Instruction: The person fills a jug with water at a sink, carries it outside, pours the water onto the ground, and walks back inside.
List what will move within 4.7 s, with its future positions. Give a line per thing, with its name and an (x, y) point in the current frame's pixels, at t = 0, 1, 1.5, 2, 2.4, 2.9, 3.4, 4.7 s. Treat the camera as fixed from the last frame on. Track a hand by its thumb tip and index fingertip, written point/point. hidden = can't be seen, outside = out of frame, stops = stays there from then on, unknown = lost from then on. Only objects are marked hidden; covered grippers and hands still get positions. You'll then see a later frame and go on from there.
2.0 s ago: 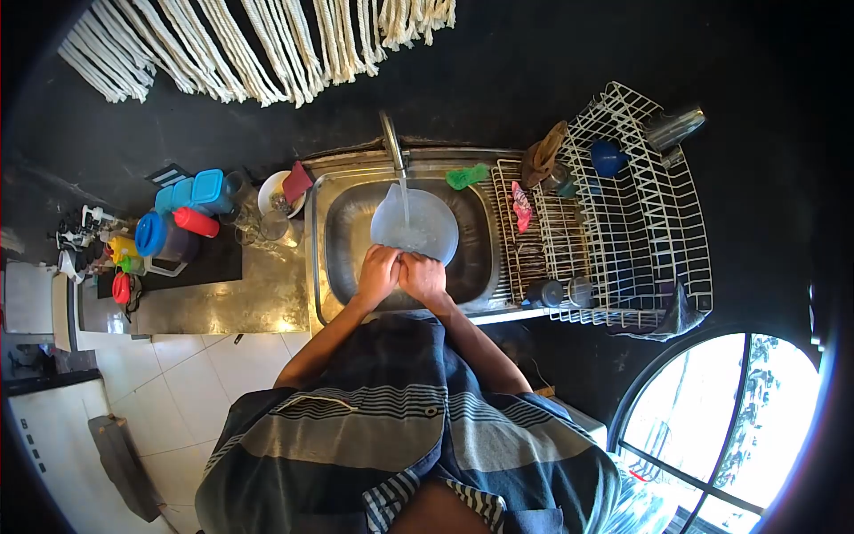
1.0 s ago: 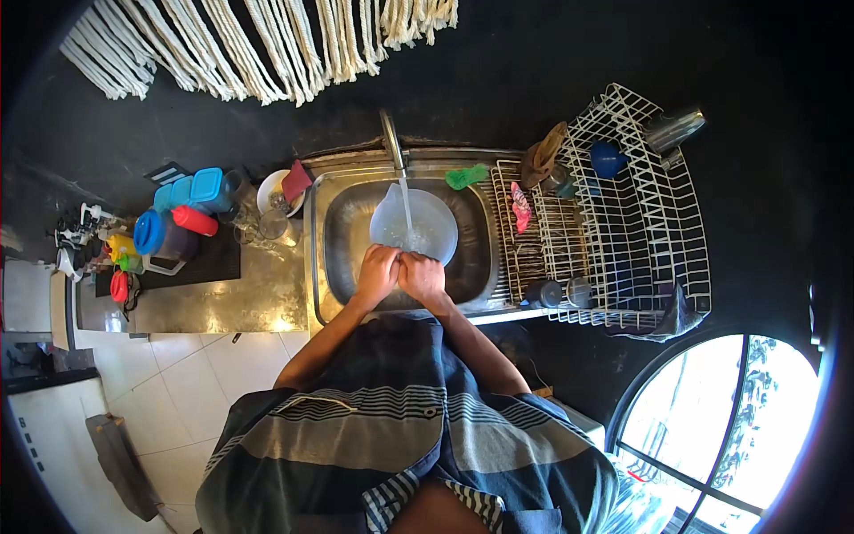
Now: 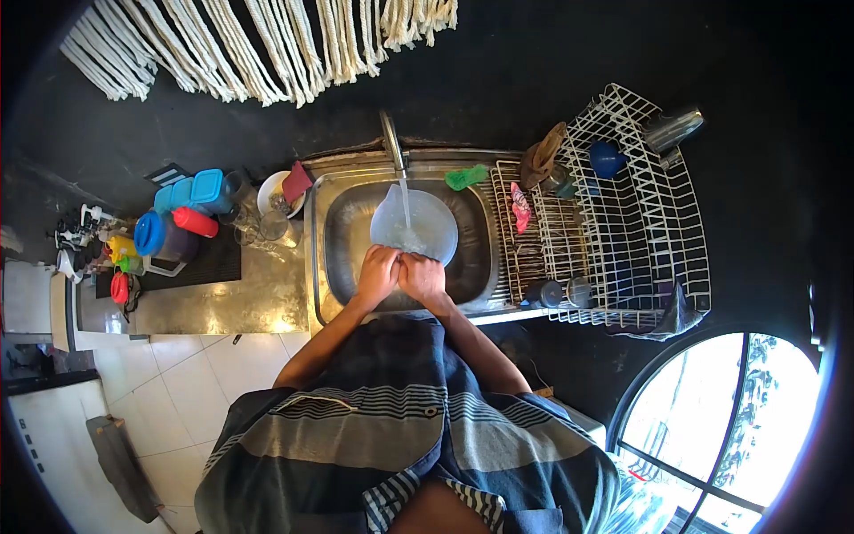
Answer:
translucent plastic jug: (414, 227) (413, 228) (411, 234) (414, 232) (413, 233) (413, 231) (415, 236) (219, 410)
left hand: (397, 262)/(400, 254) (397, 262)/(400, 254) (398, 263)/(403, 251) (398, 265)/(401, 253) (399, 267)/(401, 256) (400, 265)/(402, 252) (396, 204)/(397, 196) (177, 407)/(180, 403)
right hand: (403, 263)/(404, 262) (403, 264)/(404, 262) (417, 221)/(417, 217) (408, 162)/(398, 146) (410, 169)/(400, 156) (400, 148)/(400, 144) (446, 251)/(446, 269) (266, 414)/(285, 418)

